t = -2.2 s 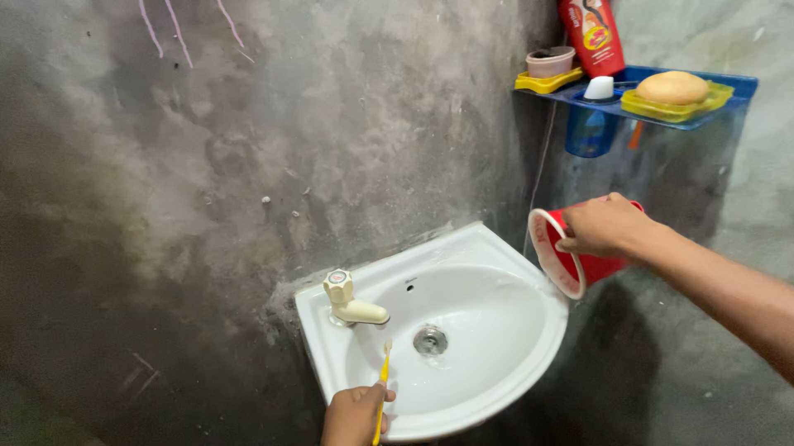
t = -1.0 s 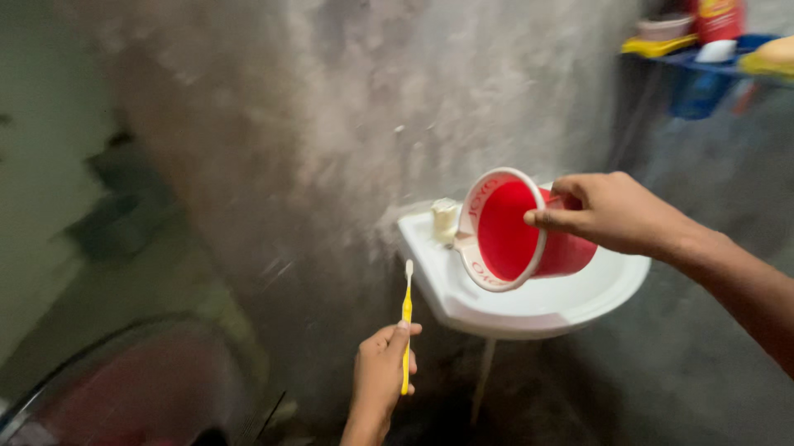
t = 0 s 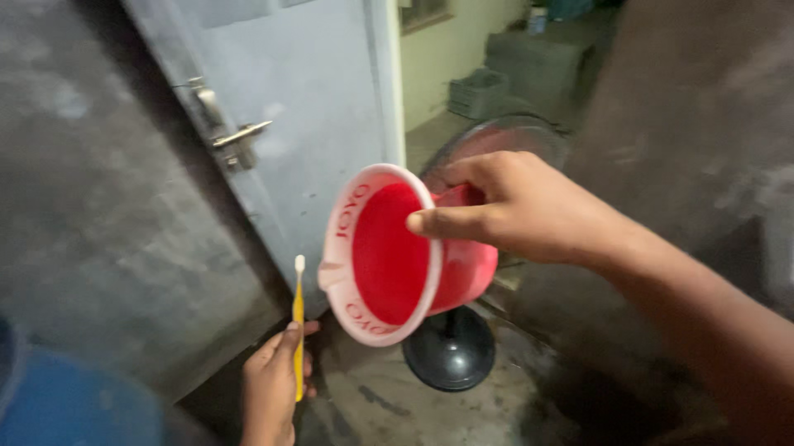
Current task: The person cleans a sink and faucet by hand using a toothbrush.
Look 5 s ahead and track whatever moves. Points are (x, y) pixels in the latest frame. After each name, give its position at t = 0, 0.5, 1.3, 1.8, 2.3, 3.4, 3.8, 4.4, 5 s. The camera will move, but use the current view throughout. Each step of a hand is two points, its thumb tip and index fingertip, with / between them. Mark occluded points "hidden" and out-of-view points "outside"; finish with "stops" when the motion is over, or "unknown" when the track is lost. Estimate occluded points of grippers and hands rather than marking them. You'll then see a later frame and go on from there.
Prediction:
yellow toothbrush: (298, 325) (103, 437) outside outside outside (282, 386) (430, 399) (706, 303) outside
red plastic mug with white rim: (407, 251) (98, 307) outside (79, 403) outside (478, 394) outside outside outside
left hand: (293, 327)/(317, 330) (95, 440)/(130, 429) outside outside outside (267, 376)/(273, 383) (436, 384)/(436, 397) (697, 304)/(699, 327) outside
right hand: (412, 223)/(437, 209) (60, 279)/(143, 247) outside (109, 435)/(112, 424) outside (506, 376)/(526, 389) outside outside outside

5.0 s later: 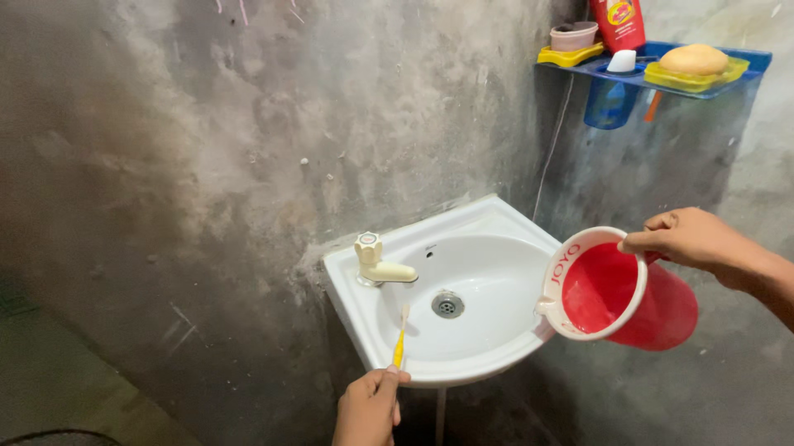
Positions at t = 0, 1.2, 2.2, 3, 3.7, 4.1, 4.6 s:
yellow toothbrush: (397, 357) (348, 372) (388, 303) (446, 291) (441, 270) (453, 317) (530, 298)
red plastic mug with white rim: (618, 292) (434, 273) (464, 229) (547, 231) (576, 201) (636, 257) (663, 399)
left hand: (393, 367)/(409, 384) (347, 386)/(363, 397) (386, 314)/(381, 324) (442, 299)/(433, 310) (438, 278)/(439, 293) (456, 329)/(460, 342) (531, 309)/(535, 321)
right hand: (630, 244)/(645, 257) (432, 236)/(448, 246) (439, 197)/(457, 196) (507, 204)/(527, 203) (566, 172)/(583, 186) (717, 240)/(703, 257) (730, 422)/(719, 439)

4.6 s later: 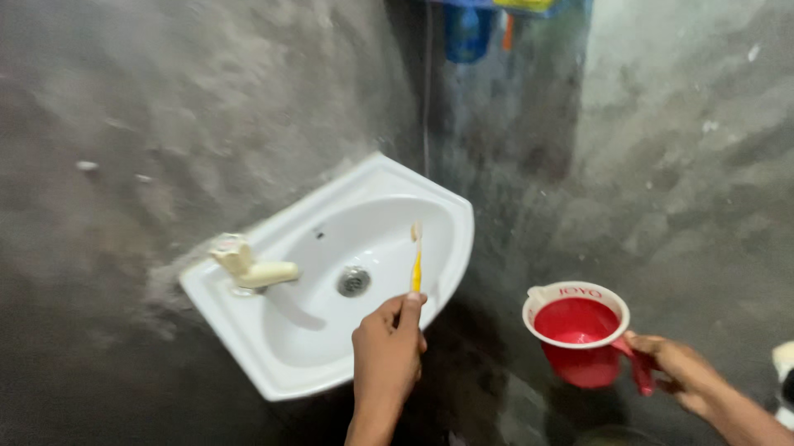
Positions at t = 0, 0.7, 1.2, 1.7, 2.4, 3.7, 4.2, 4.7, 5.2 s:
yellow toothbrush: (416, 279) (542, 310) (562, 303) (518, 239) (374, 305) (362, 237) (356, 235) (351, 228) (358, 251)
red plastic mug with white rim: (579, 332) (578, 401) (581, 409) (581, 409) hidden hidden hidden hidden hidden
cream plastic faucet: (248, 268) (248, 268) (248, 268) (248, 268) (248, 268) (230, 254) (229, 256) (234, 250) (237, 261)
left hand: (415, 294)/(427, 302) (543, 325)/(533, 328) (566, 319)/(557, 327) (525, 253)/(522, 272) (236, 296)/(237, 299) (290, 255)/(270, 257) (284, 260)/(278, 258) (273, 273)/(267, 271) (266, 315)/(281, 301)
right hand: (639, 336)/(632, 352) (594, 432)/(593, 444) (558, 366)/(549, 363) (530, 251)/(510, 259) (388, 303)/(387, 299) (376, 244)/(370, 232) (370, 239)/(372, 234) (367, 234)/(367, 226) (373, 255)/(376, 246)

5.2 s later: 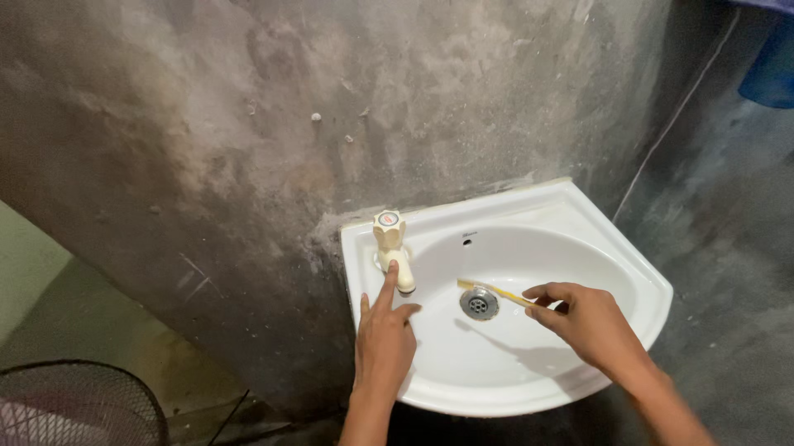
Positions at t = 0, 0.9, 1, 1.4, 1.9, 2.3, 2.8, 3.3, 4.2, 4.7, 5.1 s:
yellow toothbrush: (509, 296) (494, 340) (494, 347) (551, 327) (558, 330) (562, 327) (515, 347) (467, 352) (475, 347) (480, 355) (471, 353)
left hand: (400, 315)/(415, 306) (377, 347)/(378, 335) (400, 343)/(400, 334) (409, 342)/(412, 332) (439, 337)/(439, 328) (432, 332)/(431, 324) (339, 330)/(340, 322) (366, 354)/(358, 345) (360, 357)/(357, 352) (354, 345)/(356, 347) (364, 341)/(354, 324)
right hand: (525, 310)/(530, 299) (513, 343)/(517, 339) (513, 348)/(514, 341) (562, 337)/(566, 329) (574, 346)/(567, 332) (579, 341)/(575, 330) (537, 360)/(537, 353) (482, 366)/(483, 353) (493, 369)/(489, 359) (512, 375)/(498, 364) (494, 371)/(495, 362)

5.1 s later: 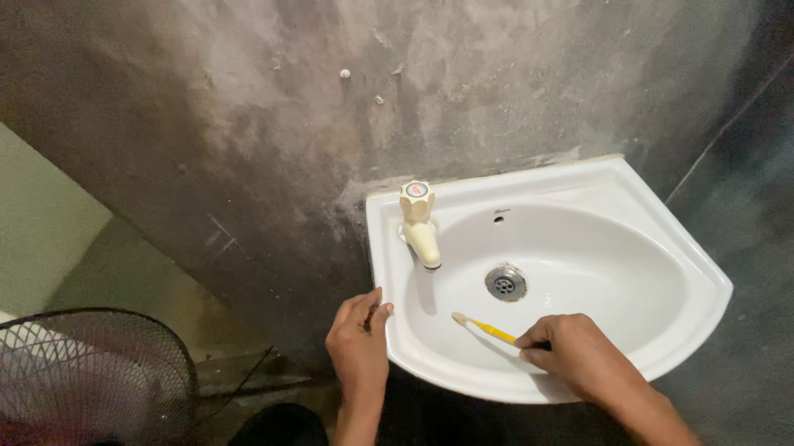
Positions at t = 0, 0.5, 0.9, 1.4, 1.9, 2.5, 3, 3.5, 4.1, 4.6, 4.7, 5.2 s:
yellow toothbrush: (499, 333) (485, 329) (494, 338) (531, 345) (522, 362) (525, 340) (584, 328) (617, 328) (563, 326) (538, 318) stops
left hand: (388, 311)/(379, 294) (384, 300)/(380, 291) (386, 301)/(385, 289) (385, 302)/(385, 289) (388, 302)/(388, 290) (391, 304)/(390, 292) (389, 305)/(389, 294) (388, 306)/(388, 295) (431, 314)/(410, 287) outside outside outside
right hand: (523, 355)/(524, 346) (509, 348)/(511, 340) (517, 361)/(516, 354) (553, 368)/(549, 358) (542, 388)/(549, 383) (548, 358)/(539, 348) (623, 345)/(615, 338) (657, 351)/(651, 343) (579, 328)/(581, 320) (527, 323)/(534, 321) stops

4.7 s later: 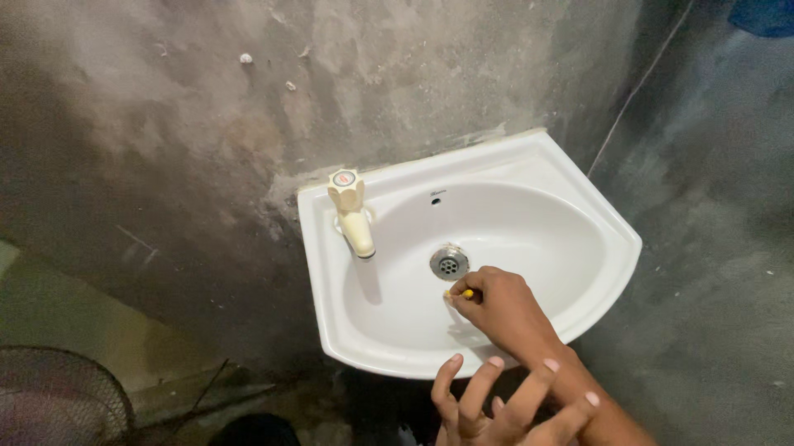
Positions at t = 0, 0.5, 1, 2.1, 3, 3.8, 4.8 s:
yellow toothbrush: (459, 295) (461, 294) (471, 295) (527, 312) (580, 280) (499, 317) (579, 234)
left hand: (560, 401)/(581, 398) (589, 427)/(583, 422) (590, 427)/(597, 417) (336, 291)/(331, 272) (336, 293)/(332, 277) (383, 309)/(384, 287) (577, 260)/(600, 229)
right hand: (450, 300)/(458, 298) (452, 299)/(460, 295) (470, 304)/(468, 294) (546, 310)/(556, 313) (600, 292)/(606, 291) (525, 323)/(527, 324) (606, 235)/(583, 247)

